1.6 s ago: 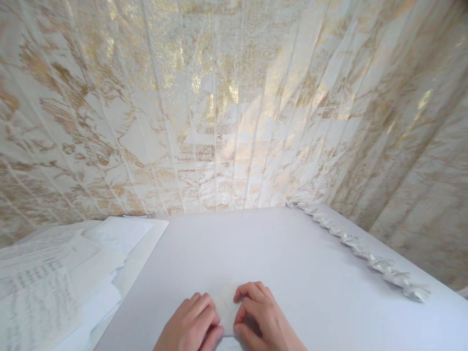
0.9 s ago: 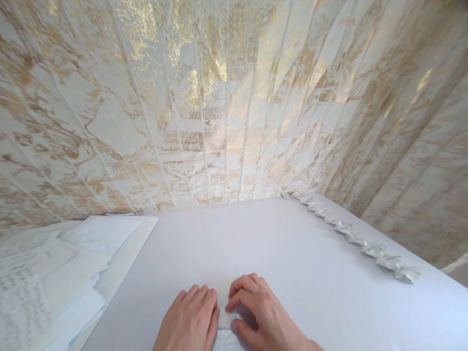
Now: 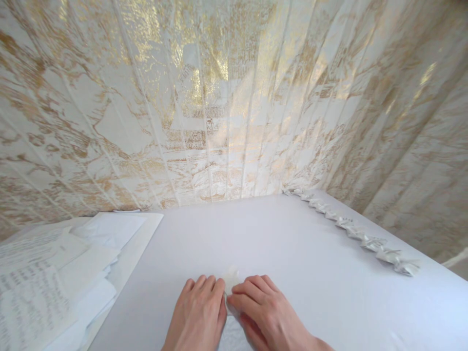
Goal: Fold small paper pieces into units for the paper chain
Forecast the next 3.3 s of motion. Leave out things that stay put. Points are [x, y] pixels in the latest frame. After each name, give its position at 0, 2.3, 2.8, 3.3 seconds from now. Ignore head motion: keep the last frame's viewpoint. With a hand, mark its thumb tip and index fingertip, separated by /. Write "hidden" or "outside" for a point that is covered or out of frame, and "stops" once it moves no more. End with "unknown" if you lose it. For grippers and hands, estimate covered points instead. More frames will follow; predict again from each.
small folded white paper with handwriting: [228, 289] [222, 291] [217, 296] [217, 298]
right hand: [241, 314]/[229, 312] [233, 291]/[218, 267] [232, 304]/[215, 283] [235, 301]/[210, 285]

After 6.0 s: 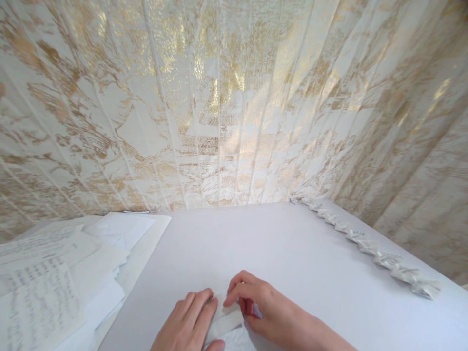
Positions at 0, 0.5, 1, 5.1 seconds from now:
small folded white paper with handwriting: [227, 319] [226, 318] [223, 318] [211, 317]
right hand: [255, 318]/[224, 315] [245, 330]/[222, 325] [239, 321]/[223, 324] [241, 311]/[226, 301]

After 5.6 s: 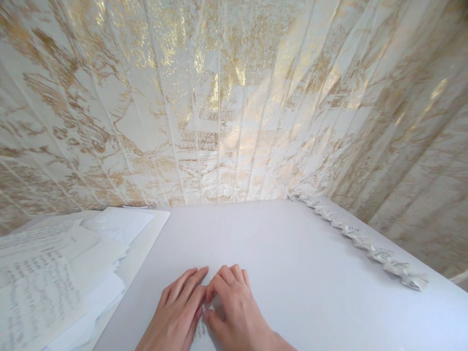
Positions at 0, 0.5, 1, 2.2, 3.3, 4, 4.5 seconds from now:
small folded white paper with handwriting: [205, 310] [221, 305] [213, 311] [224, 296] [216, 293] [221, 298] [231, 297]
left hand: [196, 307]/[210, 293] [201, 313]/[219, 284] [200, 321]/[204, 308] unknown
right hand: [218, 311]/[211, 303] [247, 293]/[235, 285] [223, 317]/[221, 288] [241, 303]/[243, 312] [236, 309]/[219, 303] [226, 326]/[214, 312] [266, 313]/[252, 316]

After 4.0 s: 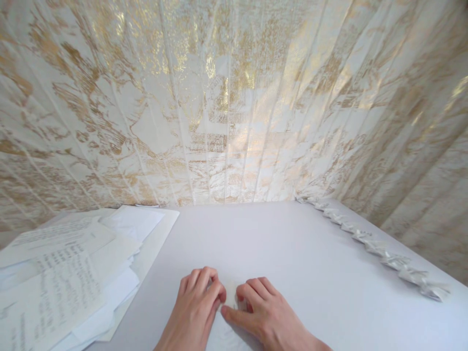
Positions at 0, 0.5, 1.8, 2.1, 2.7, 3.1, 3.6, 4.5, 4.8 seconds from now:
small folded white paper with handwriting: [230, 296] [240, 297] [219, 294] [221, 293] [220, 290] [218, 288] [214, 288] [231, 270] [228, 276]
left hand: [212, 298]/[222, 305] [204, 295]/[217, 307] [202, 298]/[219, 283] [209, 295]/[223, 284] [206, 298]/[219, 299] [205, 299]/[215, 302] [205, 287]/[210, 286] [227, 285]/[211, 259] [231, 284]/[227, 263]
right hand: [235, 324]/[223, 310] [275, 314]/[261, 316] [226, 307]/[222, 298] [227, 300]/[222, 297] [230, 301]/[224, 302] [228, 297]/[225, 302] [228, 299]/[226, 304] [238, 273]/[229, 279] [234, 284]/[219, 273]

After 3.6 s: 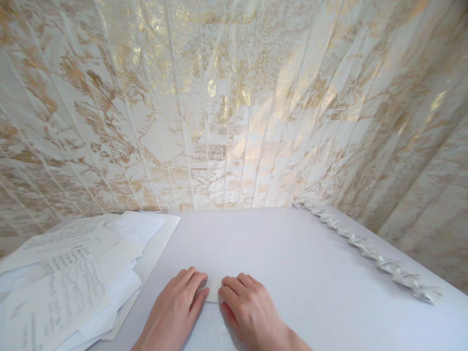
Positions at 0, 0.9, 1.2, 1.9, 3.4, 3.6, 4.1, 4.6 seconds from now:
small folded white paper with handwriting: [213, 290] [230, 272] [226, 278] [224, 280] [224, 274] [226, 274] [233, 278] [228, 283]
left hand: [205, 288]/[210, 288] [225, 285]/[211, 261] [229, 285]/[226, 266] [222, 280]/[222, 272] [221, 278]/[216, 295] [221, 279]/[218, 297] [220, 272]/[225, 270] [224, 281]/[224, 279]
right hand: [227, 301]/[224, 305] [236, 275]/[228, 280] [232, 285]/[218, 274] [231, 276]/[218, 285] [239, 284]/[224, 286] [236, 287]/[224, 292] [246, 278]/[235, 286] [242, 275]/[232, 271]

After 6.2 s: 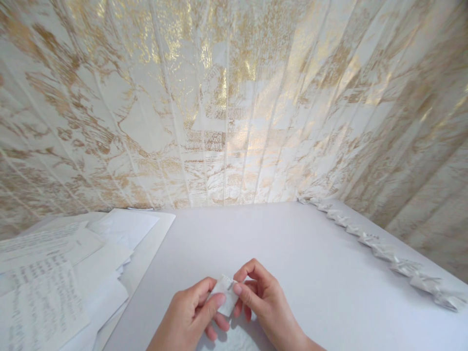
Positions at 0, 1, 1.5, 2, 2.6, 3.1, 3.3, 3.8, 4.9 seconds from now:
small folded white paper with handwriting: [226, 294] [227, 314] [220, 319] [220, 322] [219, 323] [222, 322] [222, 323] [221, 322] [223, 330]
left hand: [229, 292]/[229, 304] [207, 315]/[225, 297] unknown
right hand: [233, 281]/[239, 285] [240, 312]/[229, 313] [233, 309]/[228, 309] [227, 312]/[221, 302] [232, 308]/[233, 315] [241, 315]/[235, 321] [237, 312]/[238, 318] [237, 309]/[238, 316] [231, 318]/[237, 320]

